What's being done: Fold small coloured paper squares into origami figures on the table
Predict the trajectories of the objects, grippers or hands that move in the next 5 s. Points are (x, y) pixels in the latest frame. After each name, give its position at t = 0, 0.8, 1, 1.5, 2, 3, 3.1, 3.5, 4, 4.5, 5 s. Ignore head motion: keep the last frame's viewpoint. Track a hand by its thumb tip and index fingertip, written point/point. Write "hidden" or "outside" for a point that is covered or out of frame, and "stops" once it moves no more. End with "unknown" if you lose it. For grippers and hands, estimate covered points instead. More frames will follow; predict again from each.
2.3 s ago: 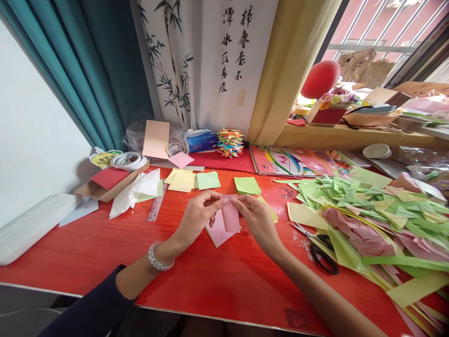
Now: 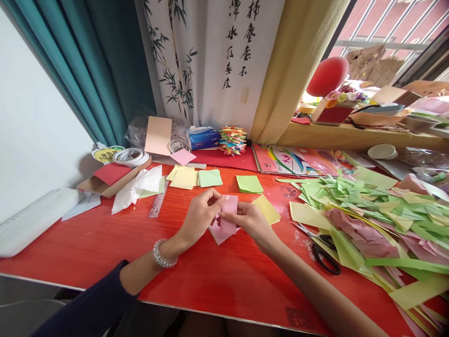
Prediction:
pink paper square: (229, 214) (231, 215) (230, 211) (225, 207) (241, 214) (221, 197) (225, 197) (232, 188) (320, 156) (282, 181) (282, 181)
left hand: (228, 200)/(222, 207) (228, 203)/(224, 210) (226, 199)/(221, 208) (223, 191)/(217, 200) (237, 210)/(231, 215) (220, 189)/(222, 190) (220, 188)/(224, 193) (223, 192)/(223, 193) (208, 185)/(213, 181) (189, 161)/(188, 157) (185, 152)/(183, 148)
right hand: (222, 212)/(219, 213) (222, 214)/(220, 217) (221, 214)/(219, 218) (220, 217)/(221, 218) (243, 192)/(242, 201) (237, 199)/(229, 198) (242, 195)/(234, 196) (245, 192)/(240, 193) (334, 163)/(314, 162) (276, 171)/(267, 176) (266, 178)/(258, 182)

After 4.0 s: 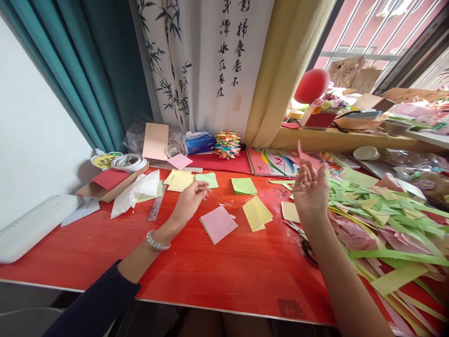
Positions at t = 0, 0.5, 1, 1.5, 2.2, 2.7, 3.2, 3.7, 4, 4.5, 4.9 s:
pink paper square: (307, 159) (274, 182) stops
pink paper square: (180, 161) (182, 159) (182, 160) (232, 183) (239, 184) (231, 199) (229, 201) (226, 199) stops
left hand: (204, 188)/(208, 184) (186, 166)/(184, 162) (182, 157)/(180, 154) (219, 179)/(218, 179) (236, 211)/(243, 188) (226, 191)/(227, 189) (227, 193)/(227, 198) (223, 191)/(222, 196) (223, 192)/(222, 197) stops
right hand: (316, 165)/(299, 165) (266, 174)/(258, 178) (256, 180)/(249, 184) (243, 187)/(231, 184) (242, 189)/(232, 199) (231, 197)/(221, 198) (231, 197)/(219, 201) (220, 212)/(219, 211) (221, 211)/(218, 210) (224, 205)/(218, 207) (223, 208)/(218, 208)

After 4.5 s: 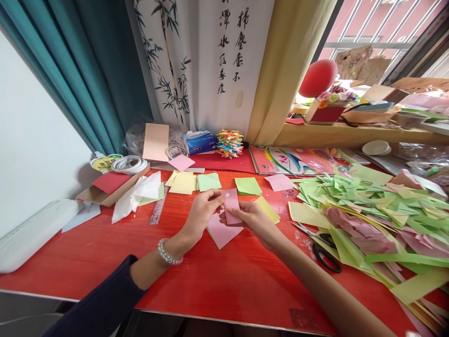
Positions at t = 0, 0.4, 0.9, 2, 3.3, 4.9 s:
pink paper square: (279, 183) (279, 183) (279, 183) (279, 183) (279, 183) (383, 171)
pink paper square: (232, 206) (231, 206) (230, 206) (232, 211) (257, 205) (219, 206)
left hand: (229, 195)/(226, 203) (228, 196)/(226, 203) (228, 196)/(225, 203) (230, 197)/(224, 206) (244, 210)/(244, 209) (221, 208)/(216, 212)
right hand: (228, 208)/(222, 210) (228, 211)/(222, 211) (226, 211)/(223, 212) (228, 209)/(223, 212) (264, 181)/(264, 191) (381, 150)/(406, 152)

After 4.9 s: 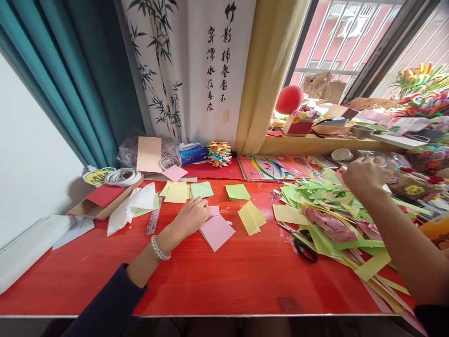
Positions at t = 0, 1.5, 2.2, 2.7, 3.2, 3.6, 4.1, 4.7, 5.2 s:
pink paper square: (342, 175) (318, 173) stops
pink paper square: (213, 212) (207, 201) stops
pink paper square: (217, 231) (215, 230) (226, 207) (233, 207) (228, 216) (227, 216) (228, 217) (226, 212) (224, 211)
left hand: (215, 213)/(209, 218) (215, 217)/(213, 217) (215, 201)/(215, 200) (229, 222)/(232, 209) (228, 207)/(229, 206) (229, 209)/(228, 208) (229, 209)/(228, 212) (226, 211)/(222, 215) (225, 209)/(222, 214)
right hand: (339, 159)/(356, 159) (218, 230)/(220, 209) (238, 207)/(230, 203) (242, 205)/(233, 203) (235, 210)/(227, 205) (234, 210)/(227, 211) (234, 210)/(227, 213) (224, 217)/(219, 219) (225, 218)/(219, 221)

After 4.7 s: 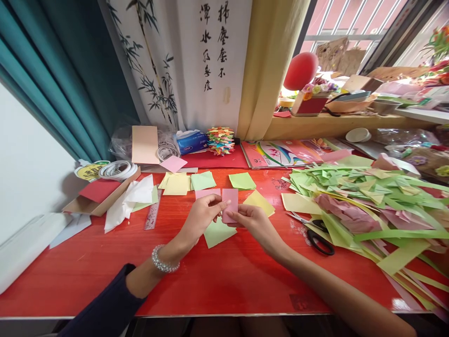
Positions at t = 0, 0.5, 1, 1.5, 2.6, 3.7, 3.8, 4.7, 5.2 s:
pink paper square: (229, 205) (228, 205) (224, 209) (223, 213) (229, 214) (245, 212) (244, 212) (212, 194) (208, 194)
light green paper square: (219, 232) (219, 232) (219, 232) (219, 232) (219, 232) (219, 232) (219, 232) (219, 232) (221, 209)
left hand: (230, 203)/(226, 207) (229, 201)/(226, 206) (226, 198)/(223, 207) (217, 188)/(219, 194) (230, 200)/(230, 203) (240, 212)/(235, 220) (240, 212)/(234, 220) (211, 206)/(208, 201) (216, 202)/(212, 207)
right hand: (228, 210)/(222, 212) (229, 212)/(223, 214) (224, 218)/(220, 219) (223, 221)/(218, 222) (237, 203)/(231, 209) (247, 191)/(247, 199) (249, 189)/(249, 198) (253, 189)/(252, 196) (244, 197)/(240, 196)

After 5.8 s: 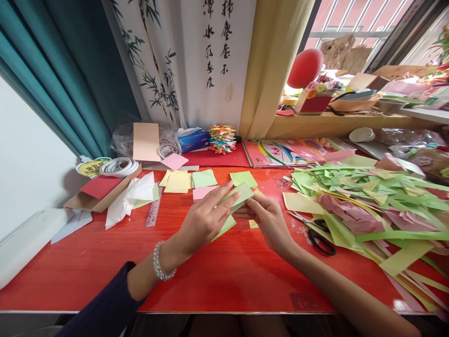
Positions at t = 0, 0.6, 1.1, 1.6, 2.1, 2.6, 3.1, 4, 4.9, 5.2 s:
light green paper square: (239, 197) (230, 211) (231, 211) (229, 212) (227, 213) (232, 228) (235, 216) (210, 188) (200, 192) (200, 192)
left hand: (228, 207)/(241, 193) (233, 198)/(233, 194) (233, 199)/(233, 199) (233, 200)/(233, 199) (232, 200)/(229, 203) (240, 206)/(237, 213) (241, 209)/(234, 218) (209, 184)/(214, 186) (217, 221)/(213, 205) (216, 229)/(210, 213)
right hand: (247, 197)/(236, 199) (238, 203)/(234, 207) (238, 201)/(238, 210) (239, 202)/(236, 209) (237, 202)/(237, 210) (235, 202)/(236, 210) (241, 196)/(247, 207) (255, 185)/(257, 196) (235, 209)/(238, 215) (237, 206)/(240, 213)

